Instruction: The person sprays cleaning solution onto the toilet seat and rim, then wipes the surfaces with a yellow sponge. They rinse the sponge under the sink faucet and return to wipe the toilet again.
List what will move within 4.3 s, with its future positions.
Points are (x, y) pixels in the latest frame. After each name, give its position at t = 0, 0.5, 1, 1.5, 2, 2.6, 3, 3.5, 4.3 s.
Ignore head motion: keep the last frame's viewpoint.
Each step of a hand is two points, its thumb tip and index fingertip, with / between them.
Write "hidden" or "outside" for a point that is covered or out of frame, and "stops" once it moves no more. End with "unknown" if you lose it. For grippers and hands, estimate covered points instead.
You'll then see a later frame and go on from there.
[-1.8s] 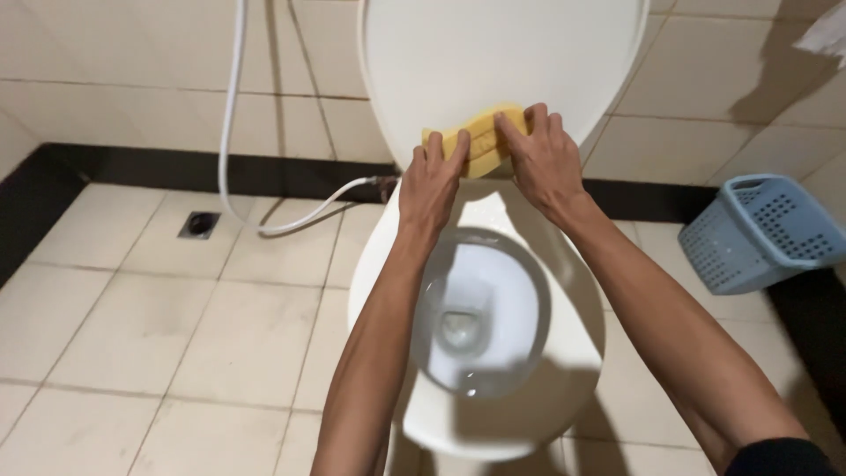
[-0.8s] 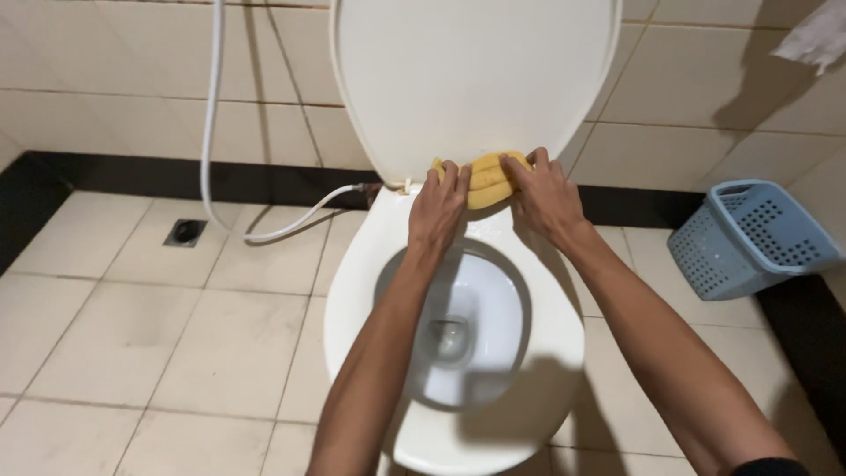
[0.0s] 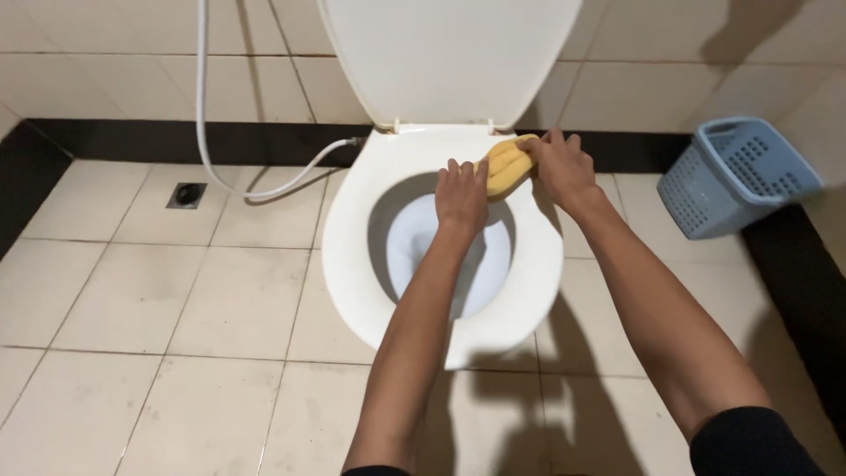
yellow sponge: (505, 165) (545, 223) (534, 206) (498, 166) (448, 150) (372, 157) (330, 184) (335, 213) (399, 135)
left hand: (476, 195)/(481, 157) (521, 247)/(520, 205) (503, 225)/(521, 186) (476, 181)/(486, 149) (424, 165)/(429, 137) (361, 182)/(354, 153) (321, 213)/(310, 187) (312, 242)/(314, 209) (380, 146)/(383, 136)
right hand: (534, 170)/(523, 144) (562, 238)/(568, 200) (558, 227)/(560, 187) (524, 180)/(523, 154) (471, 167)/(466, 131) (398, 179)/(390, 143) (356, 192)/(342, 158) (353, 235)/(350, 193) (425, 149)/(410, 116)

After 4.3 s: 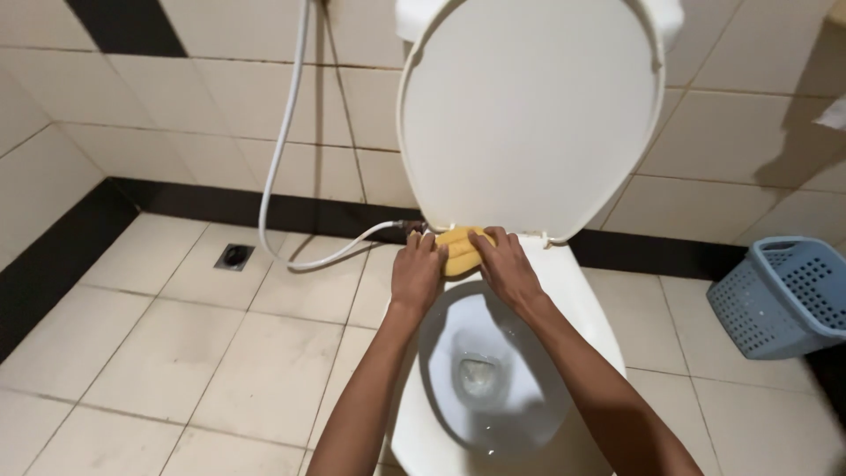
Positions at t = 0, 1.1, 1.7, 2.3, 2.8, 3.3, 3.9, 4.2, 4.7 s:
yellow sponge: (459, 250) (638, 327) (675, 406) (607, 296) (519, 252) (430, 281) (390, 354) (383, 405) outside
left hand: (439, 259)/(442, 249) (600, 340)/(613, 316) (620, 419)/(638, 392) (568, 310)/(573, 288) (488, 274)/(495, 250) (406, 307)/(414, 280) (367, 390)/(371, 357) (356, 440)/(365, 402) outside
right hand: (485, 266)/(473, 232) (660, 352)/(661, 317) (700, 439)/(698, 394) (634, 321)/(634, 289) (545, 272)/(541, 247) (457, 295)/(451, 270) (411, 374)/(412, 347) (415, 430)/(408, 399) outside/(445, 463)

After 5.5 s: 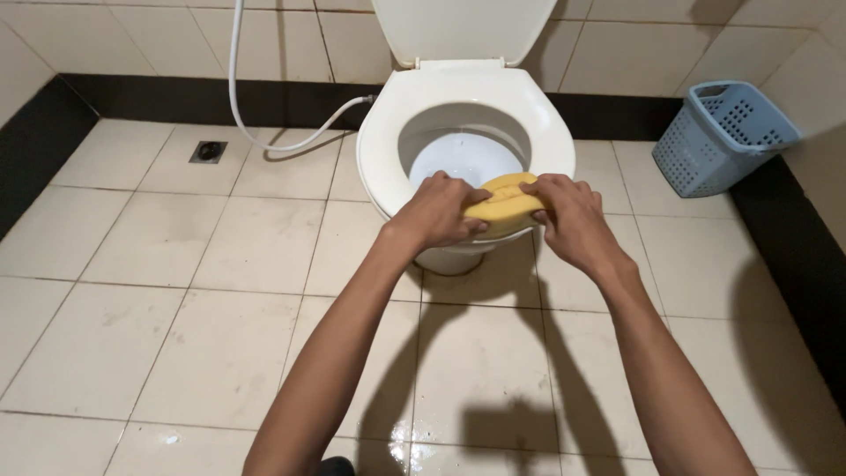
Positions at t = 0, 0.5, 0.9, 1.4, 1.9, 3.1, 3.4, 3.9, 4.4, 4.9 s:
yellow sponge: (505, 202) (428, 197) (421, 196) (544, 190) (540, 129) (481, 87) (447, 78) (408, 79) (502, 87) (470, 87)
left hand: (481, 232)/(488, 197) (396, 227)/(409, 187) (386, 223)/(402, 185) (504, 211)/(521, 177) (516, 143)/(549, 113) (459, 94)/(463, 92) (432, 92)/(434, 69) (391, 103)/(399, 71) (475, 110)/(495, 79) (443, 105)/(460, 79)
right hand: (540, 215)/(526, 189) (453, 217)/(448, 183) (447, 215)/(441, 182) (564, 208)/(565, 178) (560, 143)/(562, 116) (494, 93)/(491, 82) (466, 92)/(462, 63) (430, 92)/(417, 64) (522, 102)/(513, 73) (490, 104)/(483, 75)

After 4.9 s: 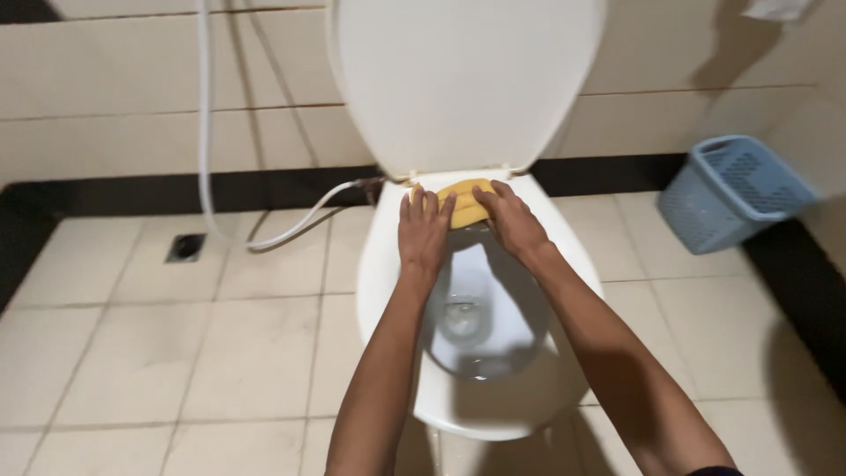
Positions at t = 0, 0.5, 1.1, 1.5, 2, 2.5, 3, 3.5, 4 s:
yellow sponge: (464, 202) (358, 254) (362, 345) (389, 404) (454, 436) (559, 439) (590, 420) (458, 436) (581, 416)
left hand: (434, 224)/(450, 193) (345, 289)/(344, 256) (343, 375)/(345, 342) (367, 438)/(370, 396) outside/(432, 429) outside/(531, 426) (557, 450)/(561, 402) (417, 471)/(431, 416) (535, 439)/(547, 392)
right hand: (489, 221)/(477, 190) (389, 260)/(372, 238) (397, 347)/(375, 321) (442, 415)/(407, 385) (497, 439)/(470, 413) (602, 463)/(576, 421) (624, 439)/(606, 400) (487, 472)/(478, 415) (610, 451)/(605, 404)

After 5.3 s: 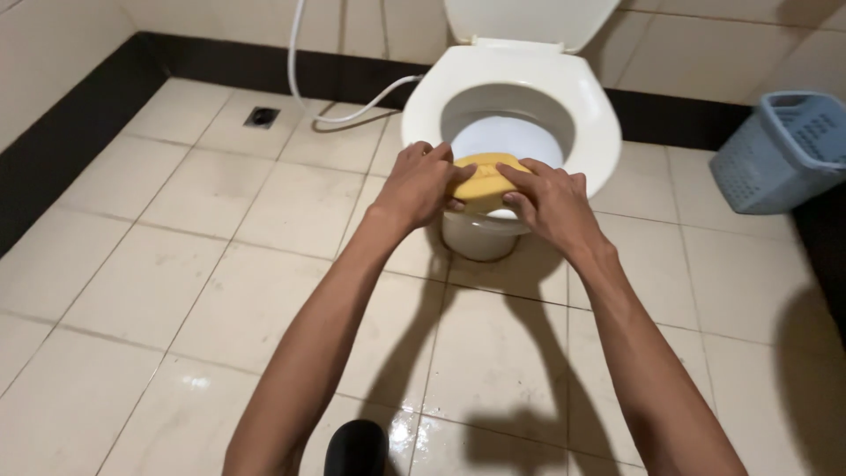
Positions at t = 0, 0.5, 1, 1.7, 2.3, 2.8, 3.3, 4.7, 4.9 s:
yellow sponge: (485, 180) (613, 185) (615, 172) (610, 188) (625, 127) (618, 109) (654, 19) hidden hidden
left hand: (460, 208)/(475, 170) (571, 202)/(595, 170) (578, 192)/(597, 164) (571, 207)/(588, 177) (593, 148)/(596, 130) (587, 129)/(591, 114) (618, 54)/(614, 0) unknown
right hand: (508, 198)/(501, 170) (630, 208)/(631, 174) (633, 198)/(638, 168) (627, 208)/(633, 177) (640, 139)/(643, 114) (633, 120)/(637, 98) (688, 39)/outside unknown

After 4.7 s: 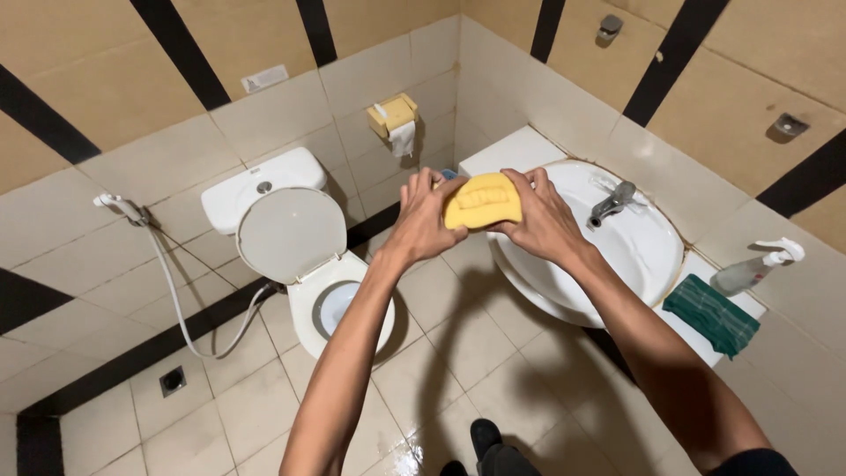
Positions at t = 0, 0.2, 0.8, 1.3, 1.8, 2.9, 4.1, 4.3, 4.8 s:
yellow sponge: (482, 201) (481, 208) (547, 202) (616, 198) (598, 201) (603, 212) (550, 240) (558, 245) (562, 261)
left hand: (462, 234)/(464, 183) (464, 246)/(461, 186) (531, 236)/(537, 181) (587, 212)/(598, 182) (571, 206)/(586, 195) (579, 207)/(592, 204) (552, 238)/(541, 228) (556, 238)/(553, 234) (554, 252)/(560, 256)
right hand: (494, 230)/(504, 173) (500, 228)/(504, 178) (542, 237)/(569, 172) (621, 211)/(628, 180) (611, 209)/(602, 196) (623, 217)/(607, 201) (606, 220)/(605, 201) stops

